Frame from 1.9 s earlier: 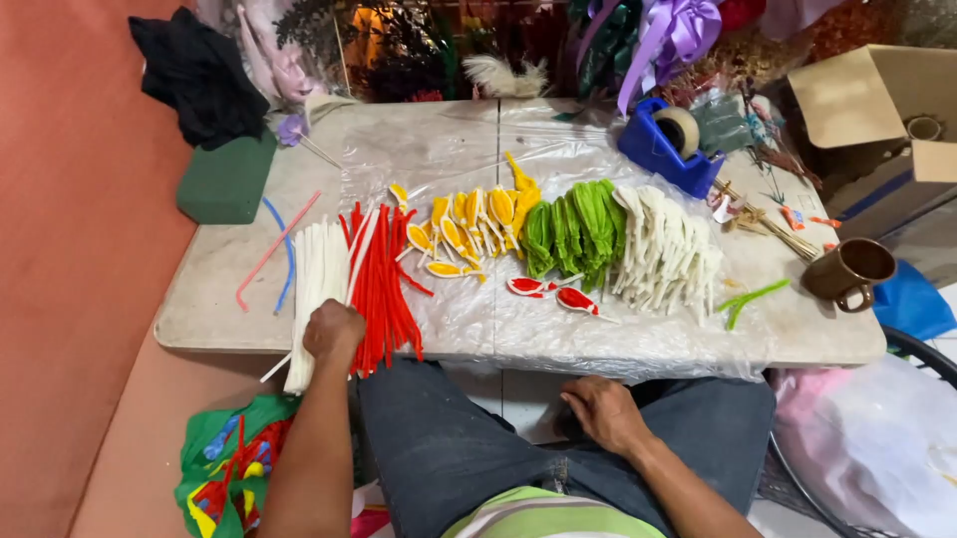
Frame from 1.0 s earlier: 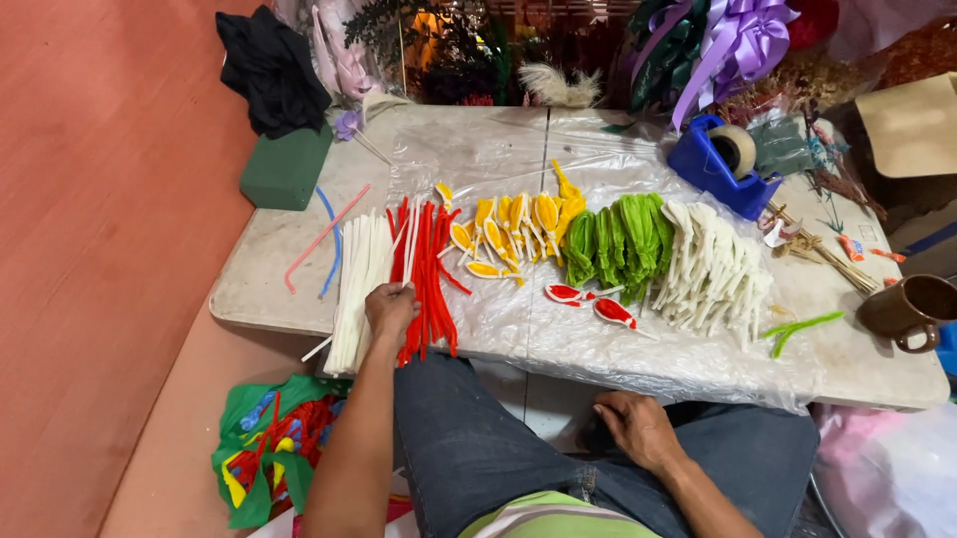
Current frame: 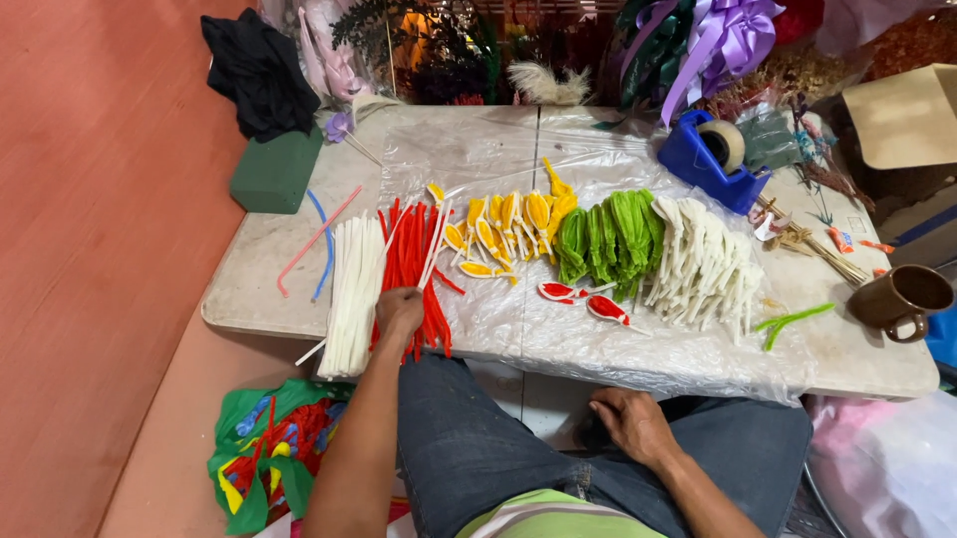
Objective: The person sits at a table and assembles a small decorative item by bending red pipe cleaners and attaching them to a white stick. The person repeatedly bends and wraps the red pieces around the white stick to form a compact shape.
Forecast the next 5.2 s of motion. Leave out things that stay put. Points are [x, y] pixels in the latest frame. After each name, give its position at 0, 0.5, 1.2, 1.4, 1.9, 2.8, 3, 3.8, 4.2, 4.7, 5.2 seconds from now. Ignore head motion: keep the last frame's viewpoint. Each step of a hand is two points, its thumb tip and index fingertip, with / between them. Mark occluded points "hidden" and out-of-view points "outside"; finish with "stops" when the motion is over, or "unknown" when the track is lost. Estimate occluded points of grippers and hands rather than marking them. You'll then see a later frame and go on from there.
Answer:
white pipe cleaner: [425, 269] [424, 282] [439, 291] stops
white pipe cleaner: [431, 269] [430, 284] [432, 301] stops
red pipe cleaner: hidden hidden [395, 254] [398, 246] [498, 287] [594, 367] [597, 366] [596, 355] [599, 355] [582, 380] [580, 385]
red pipe cleaner: hidden hidden [399, 254] [402, 246] [501, 288] [597, 369] [601, 369] [599, 357] [606, 361] [585, 382] [582, 387]
left hand: [416, 292]/[419, 289] [408, 299]/[395, 280] [396, 278]/[395, 290] [395, 261]/[404, 262] [504, 298]/[514, 295] [574, 376]/[578, 373] [586, 377]/[587, 372] [584, 356]/[584, 359] [599, 360]/[600, 366] [589, 387]/[597, 384] [572, 377]/[569, 376]
right hand: [593, 404]/[591, 401] [593, 405]/[590, 400] [594, 405]/[594, 404] [593, 405]/[591, 401] [524, 421]/[544, 403] [594, 352]/[580, 362] [601, 354]/[586, 361] [609, 361]/[596, 372] [612, 335]/[594, 332] [581, 353]/[565, 357] [585, 386]/[576, 358]

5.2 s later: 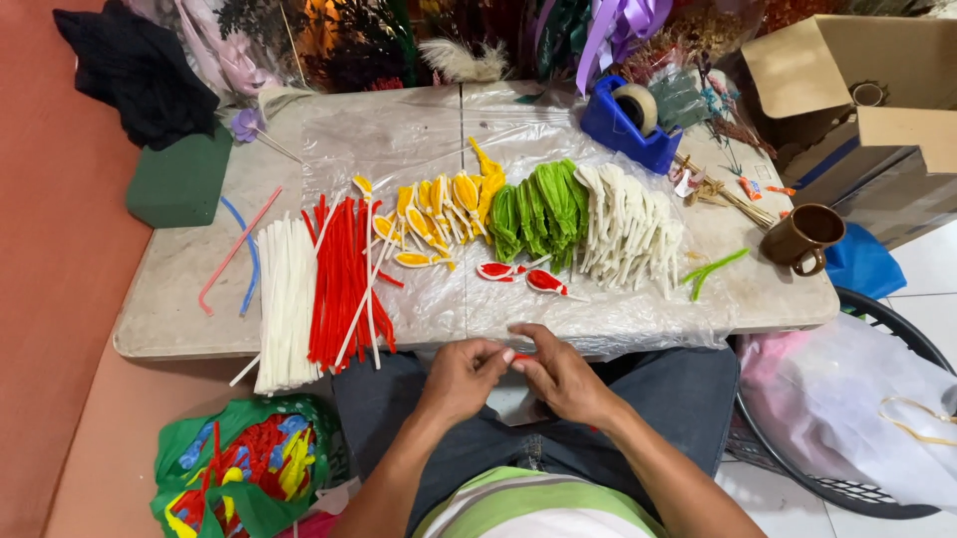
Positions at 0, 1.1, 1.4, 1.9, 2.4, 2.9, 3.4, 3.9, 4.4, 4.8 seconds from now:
red pipe cleaner: [517, 360] [542, 404] [559, 387] [537, 374] [525, 359] [518, 354] [481, 338] [518, 352] [519, 336] [523, 350]
red pipe cleaner: [520, 362] [545, 405] [563, 388] [550, 374] [548, 364] [546, 372] [597, 358] [565, 348] [614, 307] [552, 358]
left hand: [509, 353]/[508, 353] [538, 402]/[526, 410] [529, 350]/[516, 375] [525, 336]/[527, 338] [528, 337]/[511, 311] [515, 328]/[526, 305] [478, 301]/[482, 294] [514, 315]/[523, 313] [507, 346]/[507, 339] [521, 350]/[522, 348]
right hand: [522, 360]/[511, 334] [546, 405]/[554, 423] [546, 363]/[522, 380] [527, 359]/[520, 356] [531, 354]/[534, 342] [532, 351]/[532, 349] [571, 351]/[569, 337] [531, 339]/[533, 343] [593, 310]/[590, 284] [554, 361]/[536, 351]

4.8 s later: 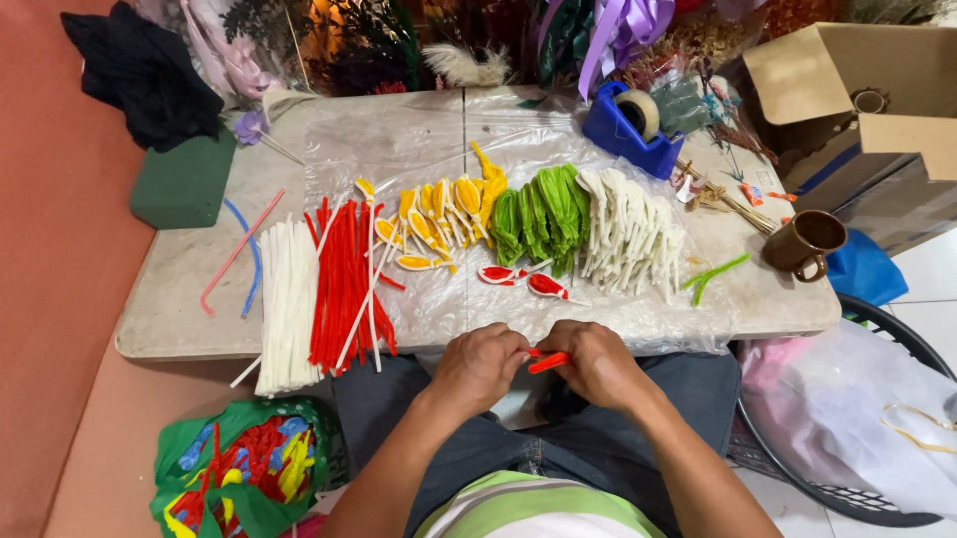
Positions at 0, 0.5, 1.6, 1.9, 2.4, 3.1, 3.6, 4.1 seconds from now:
red pipe cleaner: [525, 353] [527, 361] [535, 372] [535, 366] [538, 340] [534, 353] [528, 350] [522, 353]
red pipe cleaner: [553, 362] [553, 372] [564, 362] [564, 358] [591, 350] [568, 358] [554, 377] [550, 384]
left hand: [523, 353]/[524, 351] [517, 359]/[522, 370] [520, 361]/[524, 374] [521, 360]/[525, 375] [520, 350]/[524, 360] [537, 351]/[542, 356] [531, 364]/[535, 365] [535, 371]/[519, 377]
right hand: [555, 364]/[537, 355] [541, 373]/[530, 363] [555, 379]/[554, 382] [552, 375]/[556, 381] [550, 345]/[551, 348] [538, 331]/[535, 336] [532, 336]/[523, 343] [525, 345]/[515, 347]

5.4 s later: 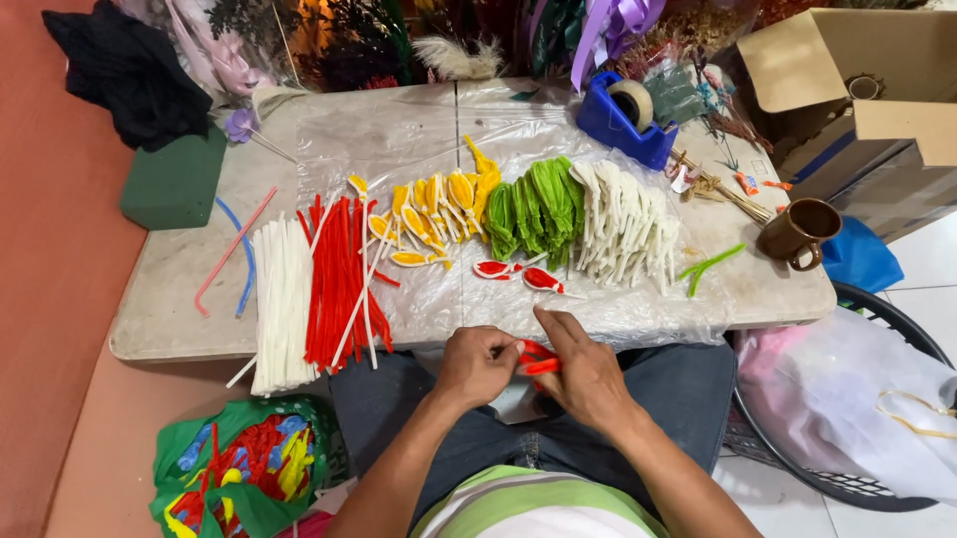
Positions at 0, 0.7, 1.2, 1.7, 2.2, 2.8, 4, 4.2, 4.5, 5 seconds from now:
red pipe cleaner: [528, 351] [525, 355] [524, 331] [534, 328] [525, 342] [528, 358] [540, 379] [533, 379] [485, 359] [491, 370]
red pipe cleaner: [546, 366] [567, 368] [601, 342] [586, 352] [570, 360] [565, 371] [567, 363] [562, 370] [578, 351] [536, 337]
left hand: [519, 345]/[524, 350] [517, 345]/[520, 352] [504, 324]/[503, 335] [510, 334]/[515, 341] [519, 336]/[522, 340] [530, 360]/[514, 367] [531, 344]/[518, 344] [521, 332]/[523, 363] [499, 329]/[501, 310] [530, 351]/[535, 343]
right hand: [531, 370]/[537, 313] [534, 357]/[542, 369] [574, 338]/[573, 301] [545, 328]/[549, 326] [527, 352]/[522, 324] [535, 353]/[529, 362] [521, 359]/[530, 375] [516, 355]/[516, 369] [564, 307]/[530, 303] [556, 319]/[558, 280]

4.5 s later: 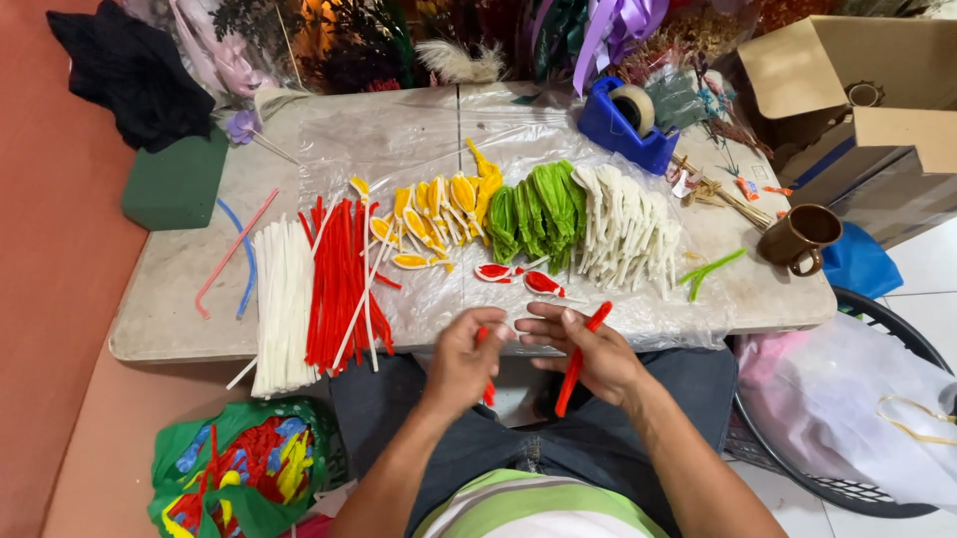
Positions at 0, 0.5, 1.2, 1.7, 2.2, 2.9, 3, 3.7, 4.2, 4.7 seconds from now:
red pipe cleaner: [486, 363] [492, 375] [492, 377] [493, 378] [502, 381] [499, 379] [500, 380] [479, 377] [488, 364] hidden
red pipe cleaner: [579, 356] [536, 342] [533, 367] [539, 346] [538, 354] [518, 336] [519, 334] [531, 356] [517, 345] hidden
left hand: [500, 334]/[502, 315] [531, 355]/[535, 348] [518, 365]/[519, 376] [534, 349]/[536, 355] [537, 340]/[537, 342] [521, 345]/[522, 349] [532, 345]/[532, 351] [522, 356]/[525, 356] [513, 344]/[518, 346] [524, 381]/[509, 390]
right hand: [565, 312]/[530, 308] [557, 323]/[559, 285] [535, 368]/[531, 373] [544, 340]/[538, 352] [539, 327]/[533, 328] [529, 338]/[516, 319] [533, 350]/[515, 323] [549, 362]/[526, 326] [522, 354]/[512, 340] [522, 387]/[537, 402]

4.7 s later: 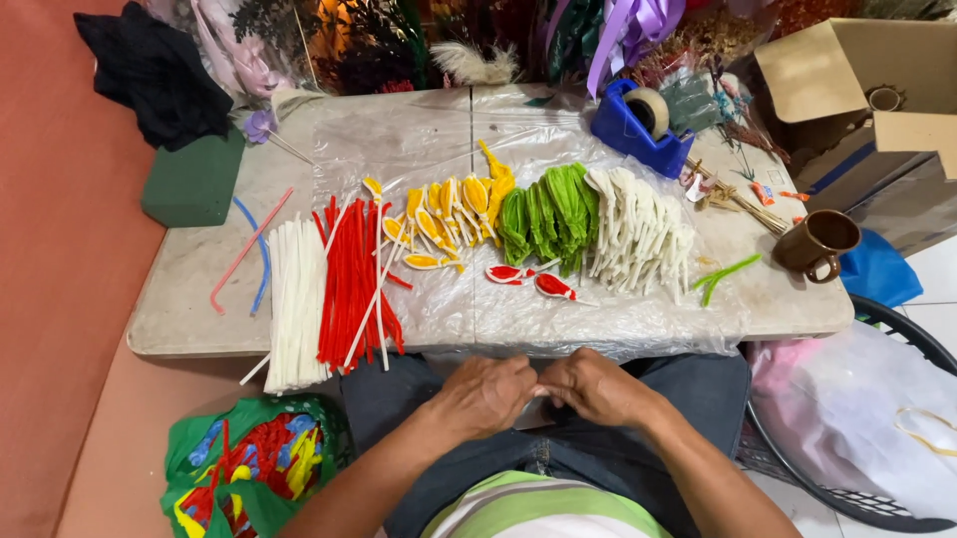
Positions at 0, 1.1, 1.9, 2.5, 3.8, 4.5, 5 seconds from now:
white pipe cleaner: [378, 285] [378, 285] [381, 281] [443, 274] [528, 312] [534, 329] [514, 329]
red pipe cleaner: hidden [487, 384] [443, 371] [407, 360] [488, 355] hidden hidden
red pipe cleaner: hidden [526, 341] [478, 333] [441, 327] [527, 325] [535, 336] [529, 357]
left hand: [535, 381]/[520, 391] [515, 340]/[522, 350] [387, 318]/[392, 319] [433, 322]/[439, 327] [524, 333]/[525, 323] [525, 350]/[525, 358] [523, 355]/[513, 378]
right hand: [534, 387]/[548, 403] [542, 358]/[541, 353] [534, 381]/[528, 364] [512, 327]/[498, 326] [531, 338]/[524, 339] [541, 348]/[531, 352] [545, 343]/[538, 345]

